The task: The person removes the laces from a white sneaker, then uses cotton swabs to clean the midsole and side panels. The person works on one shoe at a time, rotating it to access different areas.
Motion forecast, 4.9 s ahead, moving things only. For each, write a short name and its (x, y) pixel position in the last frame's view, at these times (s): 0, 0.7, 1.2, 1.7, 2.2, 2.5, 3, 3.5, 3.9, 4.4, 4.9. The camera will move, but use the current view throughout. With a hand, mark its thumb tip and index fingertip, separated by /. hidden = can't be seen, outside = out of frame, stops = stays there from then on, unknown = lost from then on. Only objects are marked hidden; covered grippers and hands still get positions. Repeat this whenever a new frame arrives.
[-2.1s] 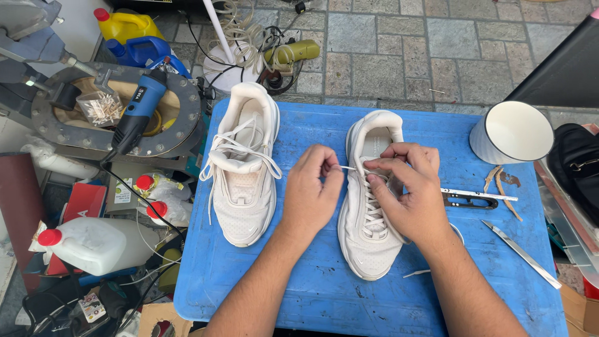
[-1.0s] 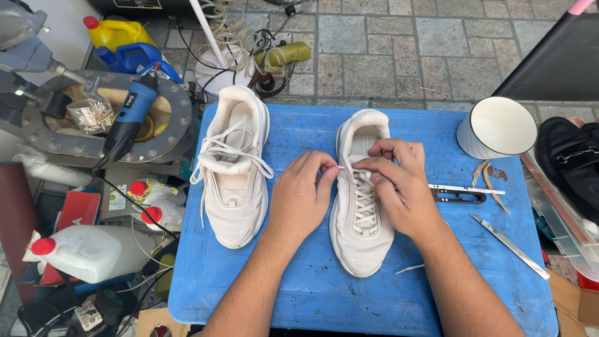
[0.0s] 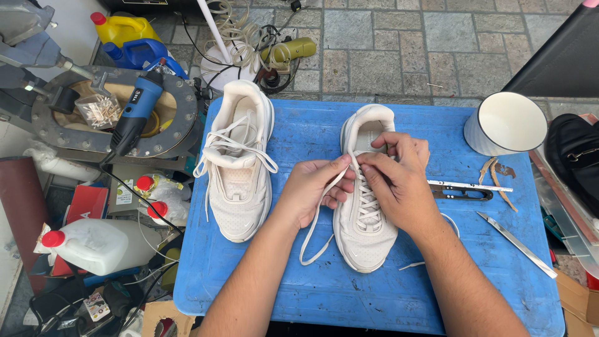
white sneaker: (367, 189) (366, 190) (364, 190) (366, 191) (364, 191) (364, 191) (361, 189) (372, 187) (380, 192) stops
white shoelace: (350, 178) (357, 181) (355, 179) (357, 178) (353, 177) (355, 178) (352, 184) (390, 197) (371, 184) (366, 195) (367, 188)
left hand: (344, 158)/(351, 176) (345, 170)/(338, 168) (345, 167)/(342, 160) (340, 164)/(338, 164) (347, 166)/(335, 152) (347, 162)/(327, 155) (311, 151)/(300, 154) (386, 204)/(387, 192) (323, 186)/(332, 193) (328, 172)/(337, 165) outside
right hand: (365, 171)/(359, 161) (360, 174)/(359, 165) (365, 172)/(365, 162) (372, 169)/(363, 159) (374, 167)/(371, 157) (374, 165)/(374, 153) (394, 174)/(401, 166) (404, 222)/(409, 213) (435, 184)/(431, 174) (417, 179)/(415, 165) (395, 185)/(397, 176)

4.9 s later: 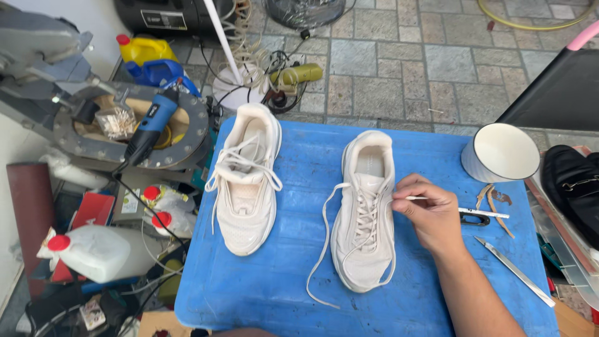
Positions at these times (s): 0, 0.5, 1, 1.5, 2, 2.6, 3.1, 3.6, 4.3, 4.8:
white sneaker: (366, 211) (366, 211) (366, 211) (393, 220) (387, 218) (383, 216) (381, 215) (384, 215) (378, 217) (377, 219)
white shoelace: (367, 206) (364, 187) (370, 214) (372, 213) (377, 212) (374, 213) (373, 210) (375, 210) (374, 211) (375, 216)
left hand: outside (407, 241)/(411, 207) (381, 203)/(392, 187) (373, 192)/(382, 175) (379, 199)/(380, 183) (374, 199)/(380, 181) (378, 191)/(379, 181) (378, 190)/(381, 179) (383, 184)/(375, 178) (378, 190)/(385, 176)
right hand: (394, 205)/(397, 196) (401, 198)/(399, 185) (391, 202)/(398, 193) (377, 210)/(384, 181) (394, 198)/(392, 184) (390, 196)/(393, 182) (390, 196)/(391, 182) (390, 195)/(389, 180) (390, 193)/(394, 187) (386, 194)/(391, 187)

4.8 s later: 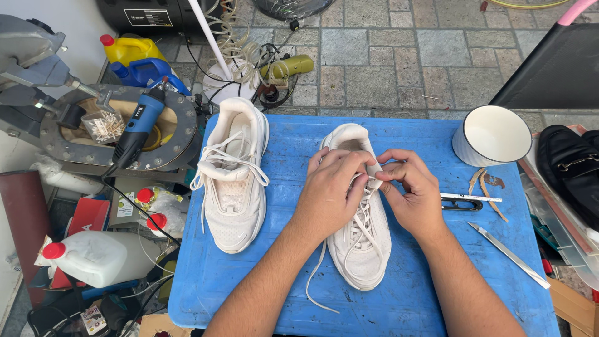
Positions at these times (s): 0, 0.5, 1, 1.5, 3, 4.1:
white shoelace: (363, 206) (360, 217) (358, 211) (359, 208) (376, 179) (362, 200)
left hand: (365, 180)/(371, 165) (368, 191)/(373, 182) (363, 180)/(363, 177) (361, 176)/(360, 165) (352, 169)/(354, 171) (357, 177)/(354, 179)
right hand: (376, 183)/(380, 176) (374, 182)/(380, 176) (372, 187)/(383, 170) (375, 185)/(380, 181) outside (375, 184)/(371, 186)

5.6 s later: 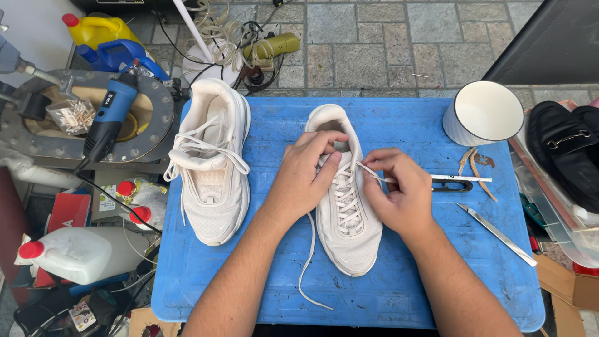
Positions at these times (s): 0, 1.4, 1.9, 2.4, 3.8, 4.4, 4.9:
white shoelace: (354, 182) (349, 182) (349, 183) (349, 182) (346, 183) (346, 184) (334, 200)
left hand: (339, 158)/(345, 139) (339, 160)/(341, 151) (339, 152)/(336, 132) (342, 152)/(333, 140) (327, 163)/(330, 152) (331, 156)/(326, 140) (311, 229)/(320, 217)
right hand: (366, 173)/(372, 167) (371, 167)/(374, 164) (361, 167)/(364, 158) (367, 159)/(367, 156) (363, 161)/(361, 157) (365, 166)/(370, 159) (358, 234)/(328, 215)

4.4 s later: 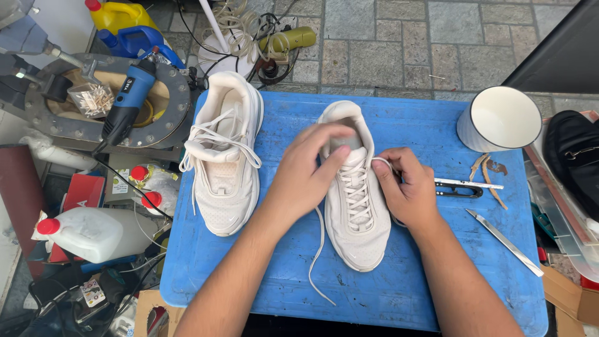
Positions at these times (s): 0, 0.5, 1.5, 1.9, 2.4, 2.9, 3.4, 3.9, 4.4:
white sneaker: (355, 186) (355, 185) (355, 185) (353, 187) (352, 188) (350, 189) (351, 190) (345, 186) (333, 182)
white shoelace: (356, 183) (343, 199) (369, 169) (379, 162) (367, 157) (359, 167) (353, 185) (285, 137) (285, 137)
left hand: (343, 155)/(339, 139) (319, 226)/(328, 215) (322, 133)/(316, 122) (360, 144)/(364, 132) (363, 144)/(359, 133) (343, 144)/(346, 130) (337, 153)/(338, 127) (372, 176)/(338, 136) (319, 159)/(327, 133)
right hand: (376, 166)/(382, 160) (366, 234)/(337, 214) (417, 162)/(414, 158) (418, 154)/(428, 150) (391, 175)/(408, 145) (363, 189)/(369, 162) (342, 168)/(345, 151) (392, 169)/(395, 130) (424, 161)/(415, 116)

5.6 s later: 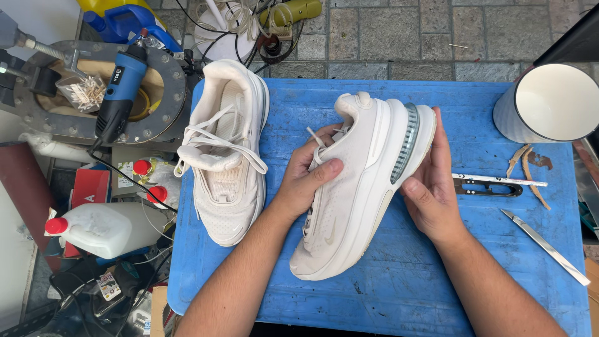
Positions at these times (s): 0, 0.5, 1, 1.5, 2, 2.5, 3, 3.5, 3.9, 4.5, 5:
white sneaker: (360, 185) (362, 181) (347, 166) (331, 164) (340, 164) (341, 166) (347, 170) (365, 165) (361, 170) (406, 154) (426, 134)
white bowl with dark rim: (548, 105) (548, 105) (548, 105) (548, 105) (559, 90) (558, 92) (538, 97) (538, 103) (541, 108) stops
left hand: (337, 166)/(346, 148) (338, 160)/(343, 134) (311, 136)/(321, 127) (303, 136)/(306, 125) (315, 139)/(315, 128) (318, 140)/(316, 132) (342, 147)/(322, 140) (358, 162)/(347, 116) (336, 151)/(327, 119) (375, 182)/(361, 136) (382, 182)/(377, 138)
right hand: (409, 185)/(433, 113) (400, 186)/(431, 113) (382, 202)/(386, 139) (491, 135)/outside (499, 123)/outside (489, 129)/outside (498, 128)/outside (501, 134)/outside (445, 177)/(505, 111) (412, 185)/(430, 121) (419, 185)/(457, 115)

